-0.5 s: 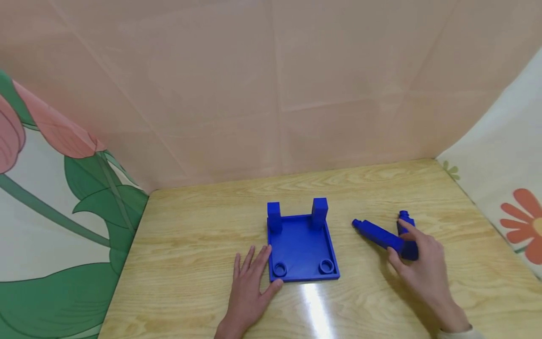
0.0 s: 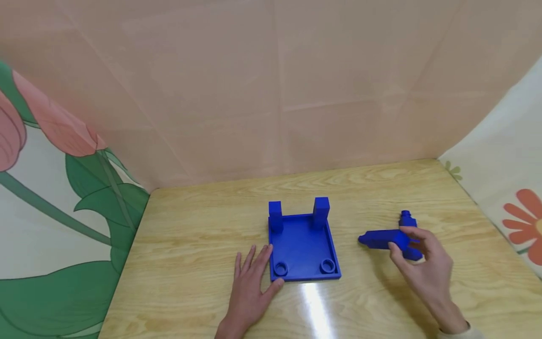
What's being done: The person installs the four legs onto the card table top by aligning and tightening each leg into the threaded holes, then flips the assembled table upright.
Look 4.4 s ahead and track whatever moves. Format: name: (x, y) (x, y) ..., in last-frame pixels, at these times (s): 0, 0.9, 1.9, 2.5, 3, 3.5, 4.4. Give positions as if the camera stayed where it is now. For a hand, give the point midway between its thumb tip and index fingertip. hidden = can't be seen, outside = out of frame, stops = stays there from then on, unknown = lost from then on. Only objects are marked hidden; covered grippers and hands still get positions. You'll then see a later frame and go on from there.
blue threaded table leg: (385, 239) (305, 248) (280, 260) stops
right hand: (408, 238) (317, 242) (283, 255) stops

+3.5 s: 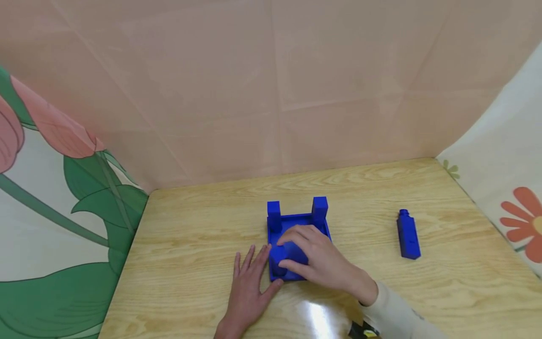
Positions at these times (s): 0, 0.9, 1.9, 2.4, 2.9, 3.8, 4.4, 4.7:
right hand: (288, 254) (285, 255) (287, 255) (285, 253) (286, 255) (286, 254) (303, 248) (340, 241)

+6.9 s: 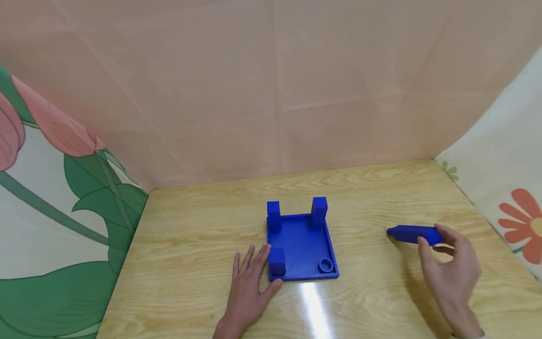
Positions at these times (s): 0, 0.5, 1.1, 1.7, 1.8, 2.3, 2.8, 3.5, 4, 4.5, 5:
blue threaded table leg: (415, 234) (389, 239) (347, 247) (332, 256) stops
right hand: (440, 233) (407, 231) (358, 239) (340, 245) (340, 246) (342, 248) stops

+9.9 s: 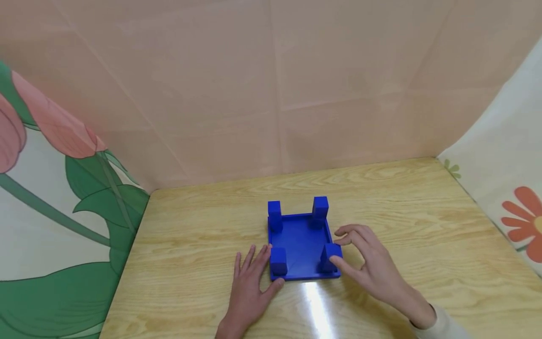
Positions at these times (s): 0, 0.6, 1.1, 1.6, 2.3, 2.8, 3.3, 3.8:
blue threaded table leg: (279, 261) (279, 261) (279, 261) (279, 261) (279, 261) (279, 257) (274, 253) (273, 227)
blue threaded table leg: (331, 257) (331, 257) (331, 257) (331, 257) (332, 257) (339, 252) (343, 245) (337, 220)
left hand: (287, 262) (287, 263) (287, 264) (288, 265) (289, 264) (289, 263) (280, 263) (277, 253)
right hand: (341, 253) (352, 244) (341, 259) (338, 258) (335, 259) (340, 256) (355, 252) (355, 246)

